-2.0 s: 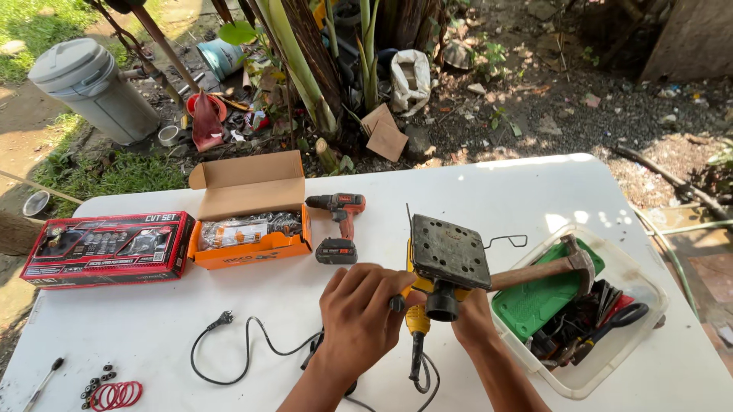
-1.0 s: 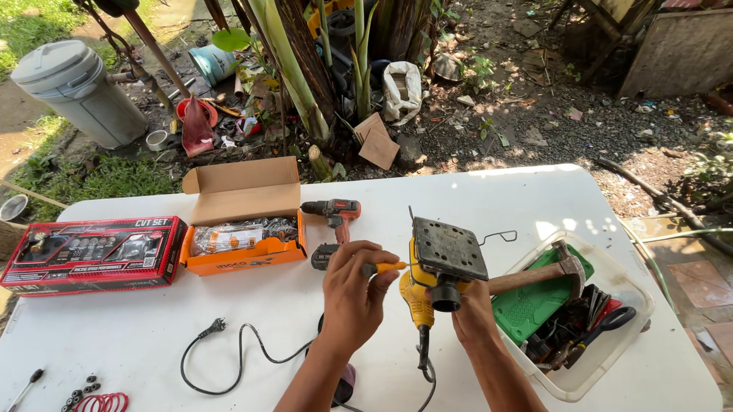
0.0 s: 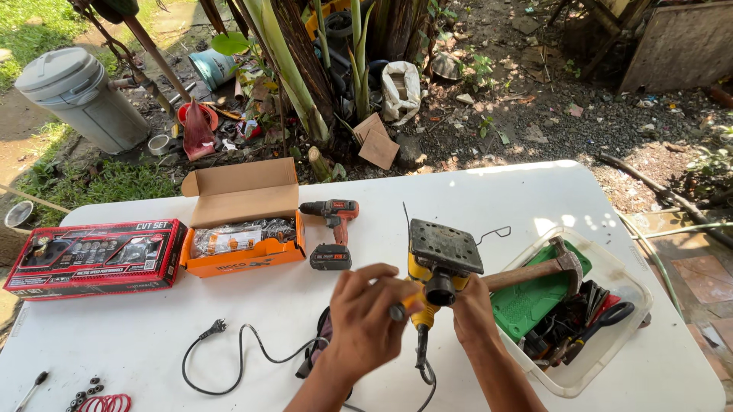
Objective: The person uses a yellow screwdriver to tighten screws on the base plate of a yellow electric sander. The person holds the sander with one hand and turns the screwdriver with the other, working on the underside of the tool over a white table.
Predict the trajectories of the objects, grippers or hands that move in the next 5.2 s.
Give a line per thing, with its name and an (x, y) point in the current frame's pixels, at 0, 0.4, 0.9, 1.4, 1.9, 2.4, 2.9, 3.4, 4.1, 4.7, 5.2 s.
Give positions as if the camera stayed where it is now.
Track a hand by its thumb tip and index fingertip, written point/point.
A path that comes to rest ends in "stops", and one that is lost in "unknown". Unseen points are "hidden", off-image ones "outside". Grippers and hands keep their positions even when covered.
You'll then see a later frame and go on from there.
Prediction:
yellow screwdriver: (410, 304) (426, 299) (428, 300) (424, 302) (418, 317) (414, 313) (426, 309) (411, 314) (402, 285) (402, 290) (408, 303)
left hand: (420, 298)/(413, 292) (427, 308)/(431, 299) (426, 315)/(433, 305) (422, 315)/(430, 306) (422, 309)/(425, 297) (423, 304)/(422, 298) (427, 316)/(431, 306) (411, 308)/(417, 295) (409, 289)/(408, 277) (413, 287)/(407, 278) (400, 305)/(416, 284)
right hand: (433, 287)/(435, 273) (440, 289)/(437, 276) (437, 287)/(439, 270) (439, 288)/(436, 276) (437, 291)/(436, 276) (431, 298)/(432, 279) (435, 302)/(436, 282) (433, 300)/(438, 277) (430, 293)/(436, 268) (426, 290)/(431, 265) (433, 286)/(436, 258)

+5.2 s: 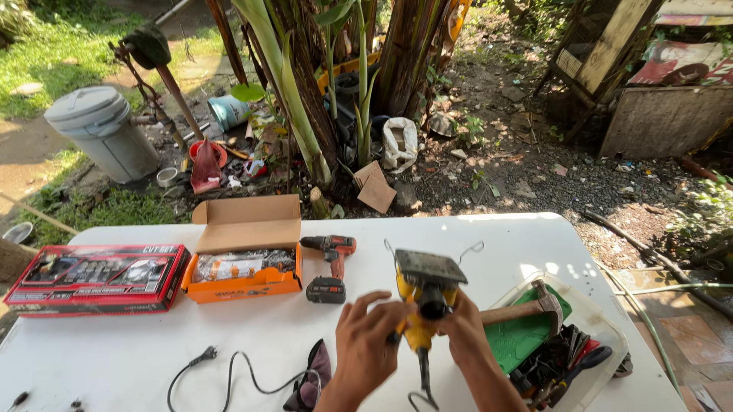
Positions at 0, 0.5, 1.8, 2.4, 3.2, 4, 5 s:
yellow electric sander: (427, 288) (415, 252) (415, 273) (415, 271) (416, 275) (413, 277) (416, 283)
yellow screwdriver: (401, 325) (372, 273) (369, 287) (372, 309) (365, 318) (366, 305) (354, 312)
left hand: (393, 327)/(409, 307) (383, 273)/(384, 260) (378, 287)/(373, 279) (376, 303)/(378, 292) (375, 311)/(373, 292) (374, 303)/(371, 297) (369, 310)/(365, 300)
right hand: (423, 317)/(427, 292) (410, 277)/(419, 251) (406, 292)/(423, 264) (408, 295)/(427, 264) (406, 293)/(429, 266) (405, 301)/(429, 269) (407, 308)/(417, 283)

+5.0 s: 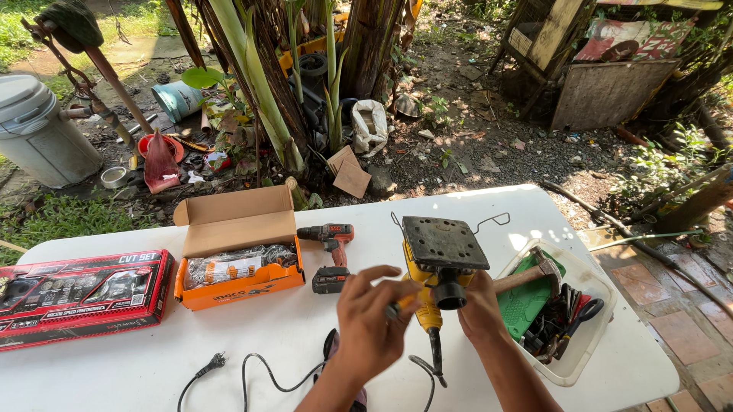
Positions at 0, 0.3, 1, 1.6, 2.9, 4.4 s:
yellow electric sander: (439, 265) (445, 266) (443, 269) (446, 264) (436, 269) (469, 268)
yellow screwdriver: (403, 302) (429, 325) (421, 302) (426, 325) (393, 295) (457, 310)
left hand: (419, 299)/(414, 289) (438, 317)/(432, 302) (432, 300)/(426, 289) (431, 322)/(435, 299) (403, 298)/(410, 285) (468, 308)/(471, 293)
right hand: (433, 292)/(438, 266) (440, 286)/(443, 266) (438, 291)/(446, 266) (436, 287)/(454, 256) (450, 298)/(464, 252) (502, 269)/(493, 245)

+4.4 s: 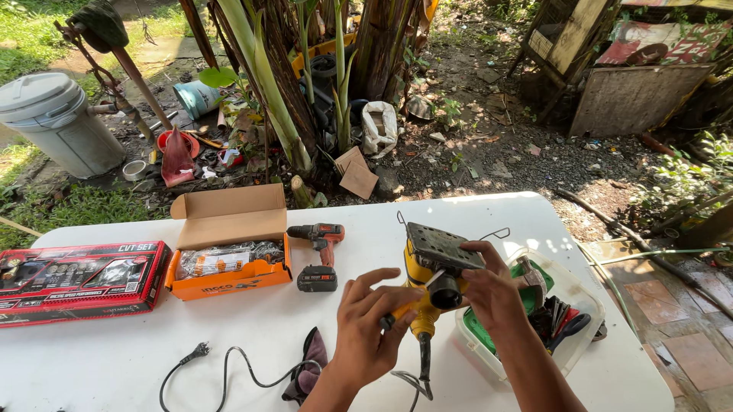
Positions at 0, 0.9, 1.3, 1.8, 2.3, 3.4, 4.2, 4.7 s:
yellow electric sander: (436, 270) (442, 264) (442, 275) (435, 276) (435, 275) (438, 277) (441, 277) (444, 288)
yellow screwdriver: (402, 310) (421, 307) (399, 309) (419, 317) (419, 316) (421, 318) (424, 325) (400, 328)
left hand: (414, 309)/(417, 294) (423, 308)/(428, 291) (411, 306)/(412, 293) (424, 315)/(427, 294) (414, 324)/(426, 295) (420, 323)/(429, 305) (425, 324)/(429, 308) (413, 326)/(411, 308)
right hand: (468, 273)/(463, 248) (459, 274)/(473, 250) (472, 277)/(470, 252) (468, 274)/(459, 254) (465, 277)/(460, 256) (456, 295)/(466, 259) (458, 300)/(471, 263) (478, 299)/(473, 264)

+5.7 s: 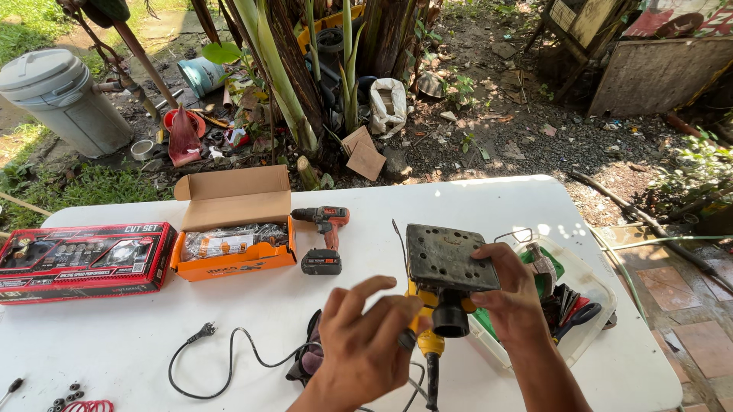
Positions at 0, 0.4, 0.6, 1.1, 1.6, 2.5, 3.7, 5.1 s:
yellow electric sander: (446, 283) (450, 281) (451, 280) (449, 282) (446, 288) (441, 297) (447, 281) (426, 233)
yellow screwdriver: (412, 315) (383, 316) (398, 343) (409, 333) (364, 309) (334, 246) (431, 337) (412, 257)
left hand: (409, 318)/(415, 309) (398, 311)/(393, 302) (413, 332)/(408, 312) (423, 329)/(417, 310) (376, 309)/(376, 296) (350, 248)/(352, 235) (450, 350)/(438, 334) (421, 267)/(422, 251)
right hand: (479, 301)/(478, 257) (480, 298)/(487, 256) (477, 299)/(488, 256) (480, 293)/(484, 256) (488, 289)/(479, 255) (480, 301)/(468, 268) (474, 304)/(477, 264) (443, 232)/(441, 212)

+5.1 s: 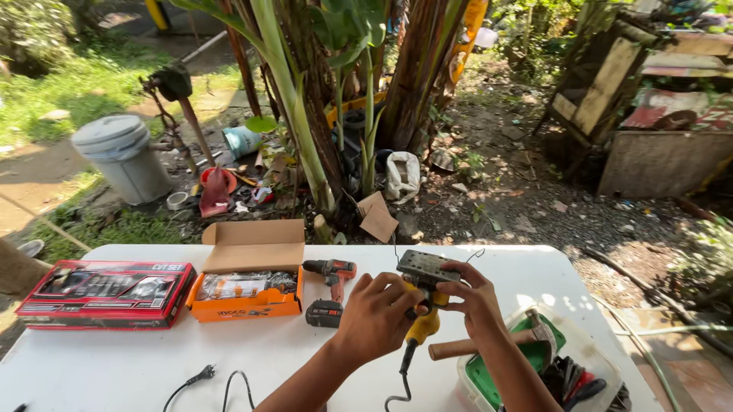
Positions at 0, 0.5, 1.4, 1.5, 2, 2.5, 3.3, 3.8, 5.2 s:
yellow electric sander: (427, 288) (429, 292) (440, 310) (440, 308) (440, 316) (436, 324) (444, 321) stops
yellow screwdriver: (411, 304) (409, 311) (405, 338) (416, 353) (381, 326) (373, 337) (395, 342) (439, 351) (432, 363)
left hand: (418, 315)/(419, 299) (419, 313)/(416, 307) (421, 331)/(419, 325) (427, 342)/(427, 332) (401, 317)/(402, 311) (397, 323)/(400, 315) (412, 339)/(413, 330) (450, 349)/(444, 340) (451, 357)/(442, 350)
right hand: (442, 288)/(442, 270) (448, 292)/(449, 272) (467, 309)/(464, 284) (468, 310)/(464, 287) (470, 313)/(464, 291) (472, 308)/(459, 292) (466, 327)/(466, 300) (451, 336)/(459, 304) (453, 334)/(460, 308)

